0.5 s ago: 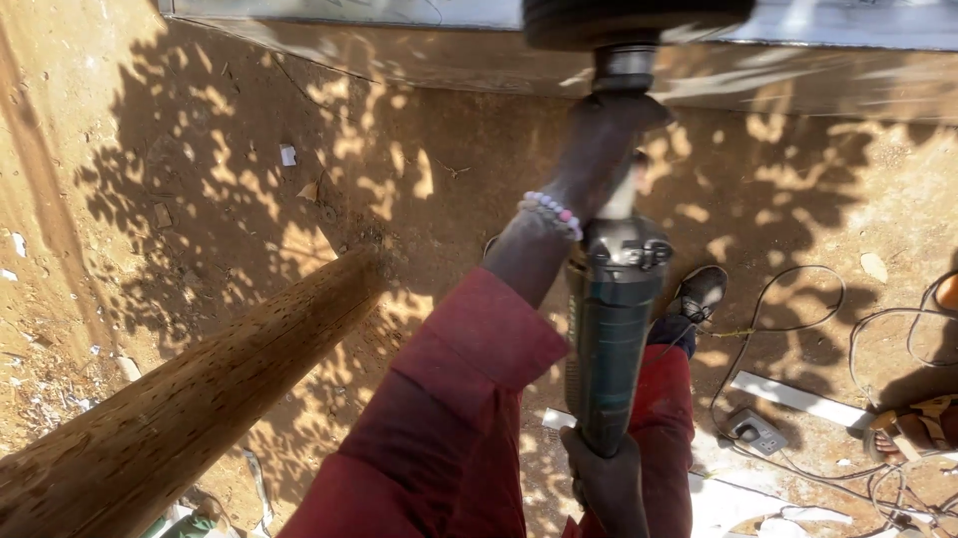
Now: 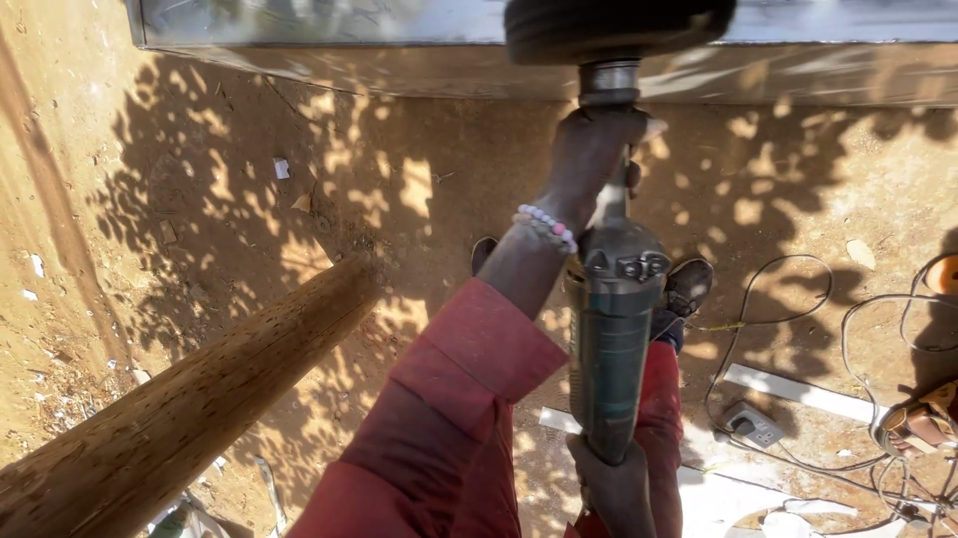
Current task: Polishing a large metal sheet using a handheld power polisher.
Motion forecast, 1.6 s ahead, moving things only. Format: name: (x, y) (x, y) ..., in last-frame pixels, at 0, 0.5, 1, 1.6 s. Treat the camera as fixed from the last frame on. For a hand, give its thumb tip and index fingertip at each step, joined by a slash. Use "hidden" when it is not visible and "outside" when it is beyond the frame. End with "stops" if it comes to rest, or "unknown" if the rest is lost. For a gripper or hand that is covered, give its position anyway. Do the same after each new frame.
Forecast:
dark green power polisher: (617, 265) (571, 257) (668, 268) (788, 283)
left hand: (657, 129)/(645, 134) (614, 121)/(600, 122) (726, 126)/(713, 126) (883, 123)/(865, 132)
right hand: (567, 437)/(582, 464) (552, 435)/(573, 455) (605, 445)/(620, 471) (655, 446)/(663, 462)

